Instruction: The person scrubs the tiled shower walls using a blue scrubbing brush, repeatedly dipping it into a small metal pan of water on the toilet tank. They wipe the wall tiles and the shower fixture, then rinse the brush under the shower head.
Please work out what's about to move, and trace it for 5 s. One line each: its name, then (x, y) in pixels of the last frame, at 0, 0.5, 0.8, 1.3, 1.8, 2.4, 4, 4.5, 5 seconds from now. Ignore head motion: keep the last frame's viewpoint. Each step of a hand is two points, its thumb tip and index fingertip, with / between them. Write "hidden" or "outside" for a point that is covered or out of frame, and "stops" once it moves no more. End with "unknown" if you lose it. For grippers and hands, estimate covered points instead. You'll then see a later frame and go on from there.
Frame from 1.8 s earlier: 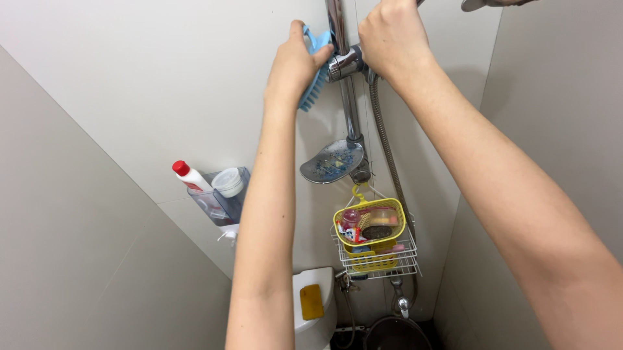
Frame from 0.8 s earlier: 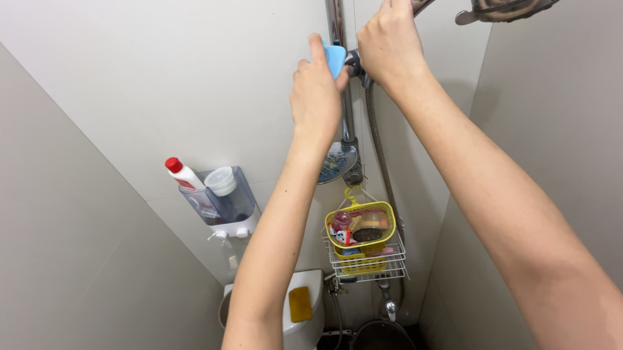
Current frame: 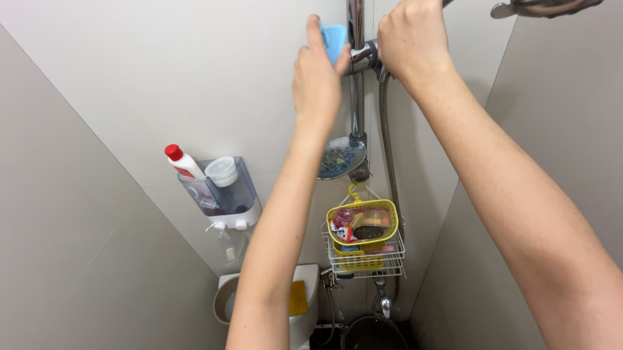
blue scrubbing brush: (333, 49) (332, 86) (337, 84) (330, 73) (338, 48) (355, 68) hidden (370, 13) hidden
left hand: (348, 47)/(312, 15) (325, 61)/(299, 55) (328, 62)/(302, 56) (332, 52)/(295, 37) (350, 49)/(322, 6) (364, 86)/(351, 36) unknown

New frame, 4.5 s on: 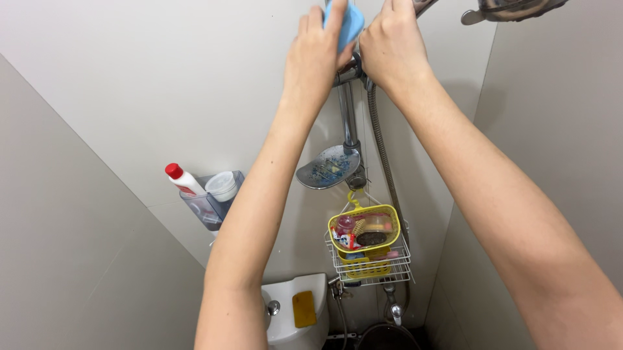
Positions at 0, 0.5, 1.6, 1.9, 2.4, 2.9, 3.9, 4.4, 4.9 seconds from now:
blue scrubbing brush: (345, 25) hidden (336, 119) (340, 127) (343, 117) (339, 108) (347, 120) (355, 106) (358, 113)

